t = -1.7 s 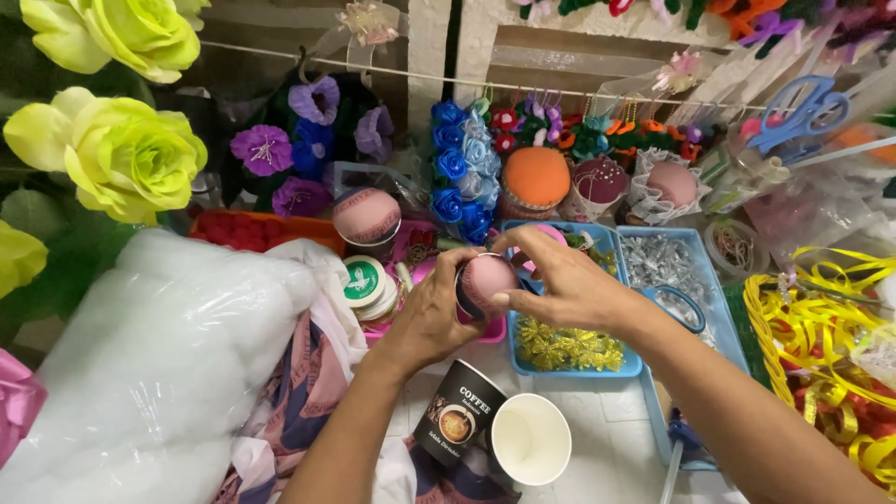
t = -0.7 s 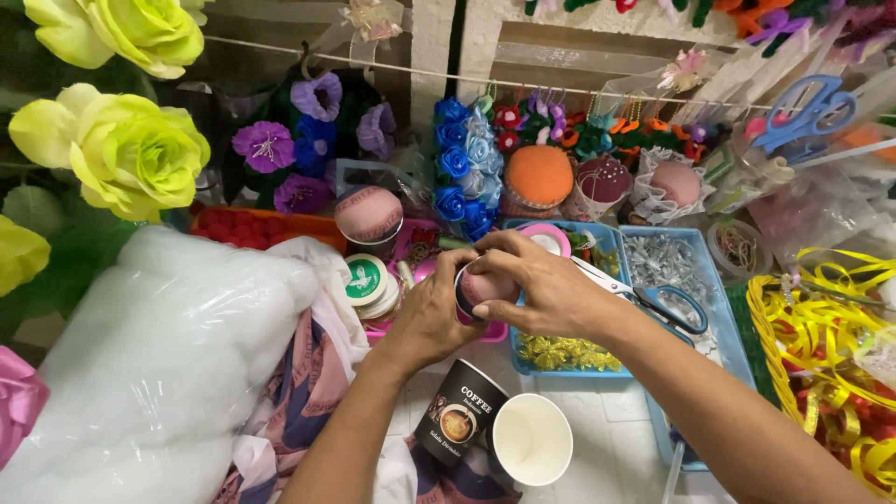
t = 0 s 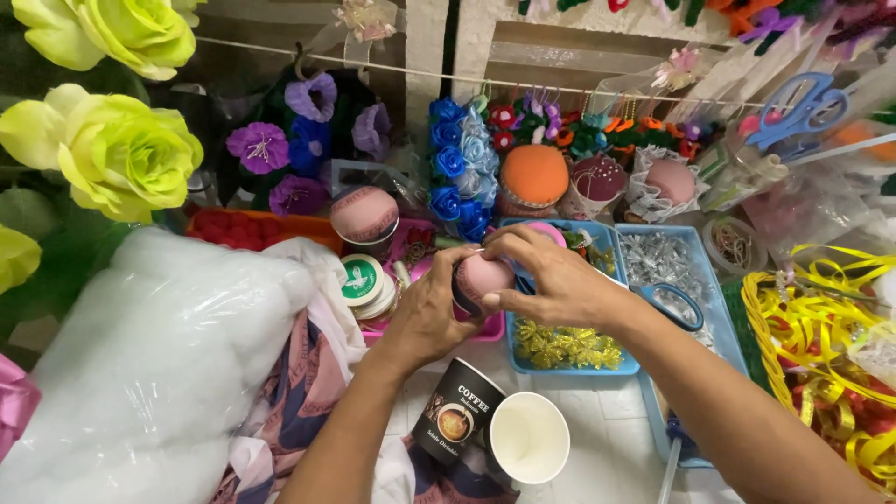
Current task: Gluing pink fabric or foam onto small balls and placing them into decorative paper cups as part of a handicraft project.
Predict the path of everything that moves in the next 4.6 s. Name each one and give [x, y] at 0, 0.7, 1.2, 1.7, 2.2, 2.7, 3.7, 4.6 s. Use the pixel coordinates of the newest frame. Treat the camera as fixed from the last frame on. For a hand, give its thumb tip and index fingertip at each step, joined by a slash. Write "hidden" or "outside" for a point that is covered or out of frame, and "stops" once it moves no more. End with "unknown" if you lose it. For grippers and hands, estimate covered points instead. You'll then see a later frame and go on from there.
pink fabric ball in paper cup: [480, 284] [481, 282] [480, 283] [480, 284] [474, 276] [467, 271] [473, 290] [480, 303]
left hand: [482, 316]/[473, 253] [481, 318]/[471, 251] [479, 319]/[468, 253] [478, 321]/[469, 255] [479, 314]/[463, 246] [479, 316]/[457, 232] [485, 323]/[463, 227] [488, 325]/[485, 243]
right hand: [483, 297]/[480, 260] [492, 290]/[485, 249] [489, 281]/[481, 245] [485, 284]/[476, 249] [491, 284]/[480, 232] [476, 269]/[466, 237] [485, 281]/[468, 263] [486, 295]/[483, 284]

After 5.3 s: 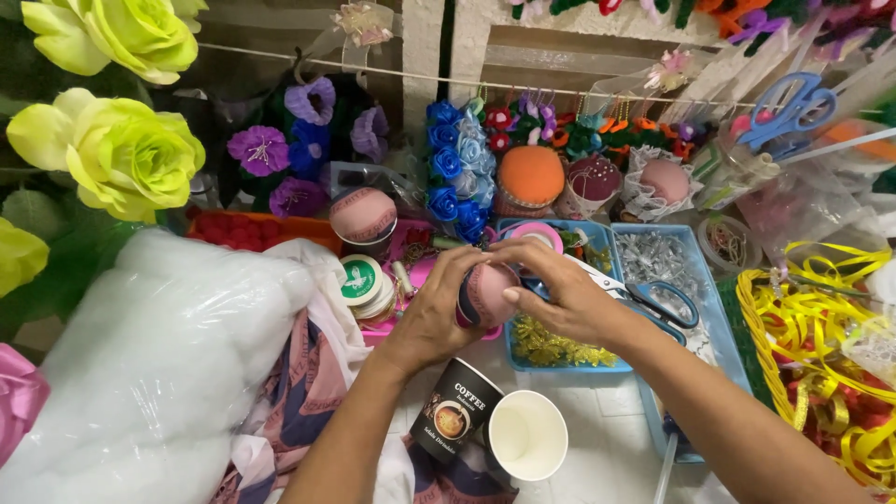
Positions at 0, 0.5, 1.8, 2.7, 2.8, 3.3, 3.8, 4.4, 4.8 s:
pink fabric ball in paper cup: [487, 294] [472, 283] [522, 419] [512, 384] [512, 381] [515, 378] [515, 381] [516, 389] [527, 404]
blue hot glue gun: [695, 426] [695, 426] [695, 426] [695, 426] [695, 426] [695, 426] [695, 417] [738, 435] [674, 488]
left hand: [485, 326]/[488, 256] [483, 319]/[465, 247] [499, 462]/[530, 374] [515, 414]/[526, 344] [510, 410]/[527, 345] [523, 401]/[530, 346] [509, 403]/[523, 345] [506, 418]/[525, 357] [515, 437]/[535, 377]
right hand: [503, 290]/[484, 260] [489, 290]/[480, 246] [481, 308]/[470, 223] [550, 427]/[542, 370] [551, 424]/[546, 384] [541, 435]/[533, 393] [707, 453]/[720, 419] [736, 461]/[749, 426] outside/[664, 485]

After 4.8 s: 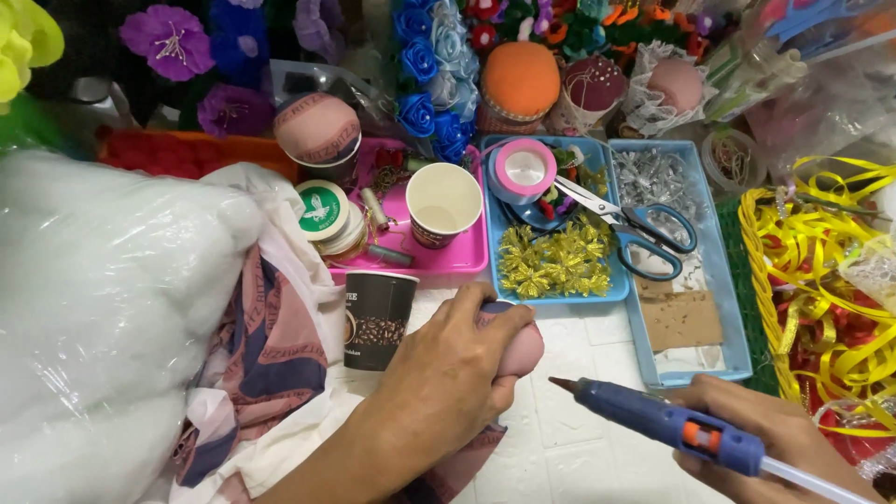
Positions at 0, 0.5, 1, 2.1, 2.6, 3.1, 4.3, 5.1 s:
pink fabric ball in paper cup: [517, 346] [519, 345] [525, 347] [529, 348] [521, 344] [505, 331] [514, 331] [501, 316]
blue hot glue gun: [669, 424] [610, 404] [600, 386] [601, 390] [676, 383] [690, 351] [733, 335] [733, 335]
left hand: [503, 380]/[525, 316] [484, 376]/[526, 317] [485, 373]/[529, 323] [500, 367]/[534, 321] [498, 376]/[527, 312] [506, 375]/[517, 290] [507, 372]/[518, 285] [492, 364]/[498, 257]
right hand: [673, 445]/[654, 416] [625, 430]/[627, 421] [616, 414]/[634, 412] [620, 422]/[655, 422] [694, 410]/[702, 400] [711, 392]/[726, 344] [570, 312]/[550, 265] [578, 326]/[559, 326]

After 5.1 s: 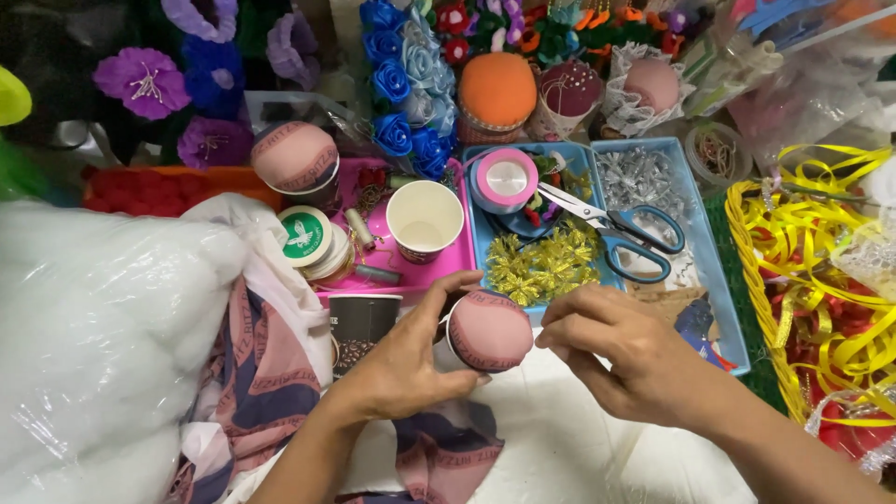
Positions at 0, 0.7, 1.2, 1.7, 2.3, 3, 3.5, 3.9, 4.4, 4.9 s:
pink fabric ball in paper cup: [486, 333] [484, 333] [480, 335] [480, 340] [488, 345] [510, 345] [516, 343] [514, 349] [511, 344] [494, 348]
left hand: [479, 382]/[480, 273] [491, 384]/[479, 266] [482, 383]/[479, 265] [491, 387]/[487, 274] [475, 409]/[488, 277] [525, 377]/[504, 301] [500, 377]/[522, 288] [507, 380]/[527, 293] [494, 369]/[525, 290] [520, 423]/[501, 270]
right hand: [560, 341]/[542, 342] [546, 356]/[526, 354] [547, 366]/[536, 355] [526, 372]/[510, 364] [552, 361]/[527, 321] [636, 377]/[615, 319] [662, 385]/[636, 330] [638, 393]/[613, 340] stops

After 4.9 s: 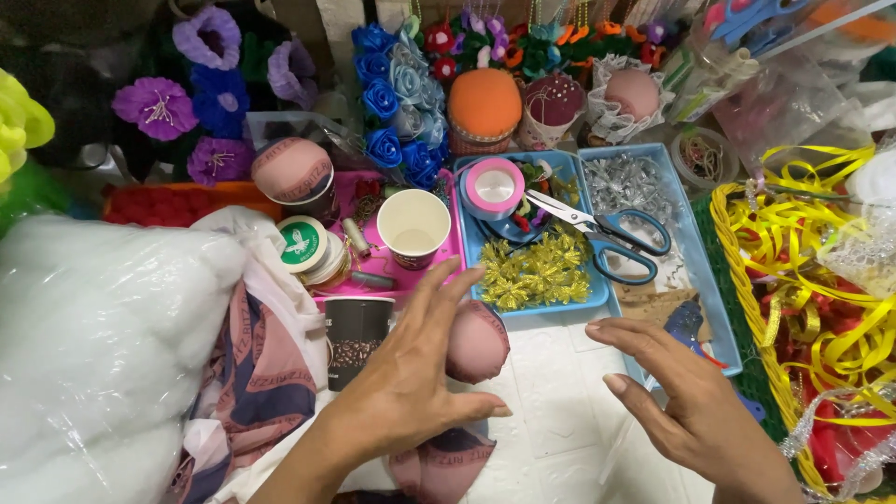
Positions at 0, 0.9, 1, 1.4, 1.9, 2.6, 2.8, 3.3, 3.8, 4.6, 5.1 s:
blue hot glue gun: [686, 329] [686, 329] [686, 329] [686, 329] [688, 354] [738, 374] [694, 389] [598, 370] [576, 358] [557, 334] [577, 341]
left hand: [503, 416]/[482, 269] [499, 391]/[457, 284] [499, 392]/[461, 283] [497, 386]/[452, 287] [487, 362]/[451, 281] [486, 360]/[494, 298] [484, 360]/[492, 297] [478, 361]/[489, 296] [475, 367]/[491, 299] [478, 372]/[496, 308] [476, 368]/[491, 301]
right hand: [612, 381]/[590, 333] [493, 367]/[465, 318] [498, 361]/[473, 323] [499, 384]/[483, 317] [710, 393]/[720, 347] [744, 418]/[742, 373] [716, 427]/[714, 380] [619, 403]/[627, 398] [595, 390]/[606, 389] [580, 362]/[601, 352] [605, 366]/[587, 325]

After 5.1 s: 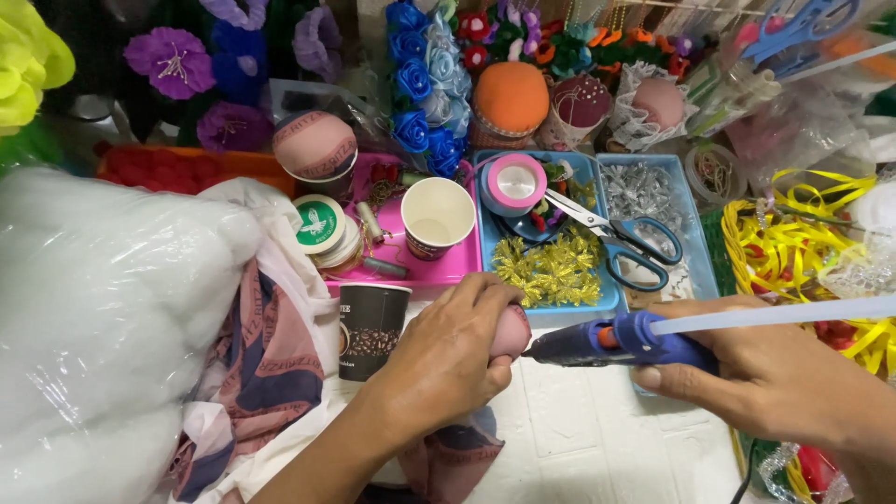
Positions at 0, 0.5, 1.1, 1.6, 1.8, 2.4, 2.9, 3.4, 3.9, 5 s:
pink fabric ball in paper cup: [510, 333] [508, 337] [509, 336] [507, 337] [507, 335] [507, 336] [505, 334] [506, 336] [504, 334] [487, 333]
blue hot glue gun: [612, 342] [594, 344] [635, 362] [597, 359] [584, 381] [628, 359] [605, 351] [598, 360] [718, 348] [694, 350]
left hand: [499, 363]/[519, 297] [490, 380]/[521, 292] [483, 377]/[517, 303] [486, 378]/[517, 300] [485, 379]/[517, 300] [483, 377]/[516, 297] [485, 372]/[516, 295] [490, 375]/[519, 294] [487, 377]/[517, 286] [418, 318]/[425, 237]
right hand: [637, 369]/[613, 327] [616, 374]/[601, 334] [655, 392]/[661, 390] [614, 387]/[619, 374] [617, 412]/[605, 384] [653, 388]/[643, 369] [628, 379]/[626, 364] [613, 399]/[626, 390] [723, 383]/[741, 379] [486, 390]/[478, 286]

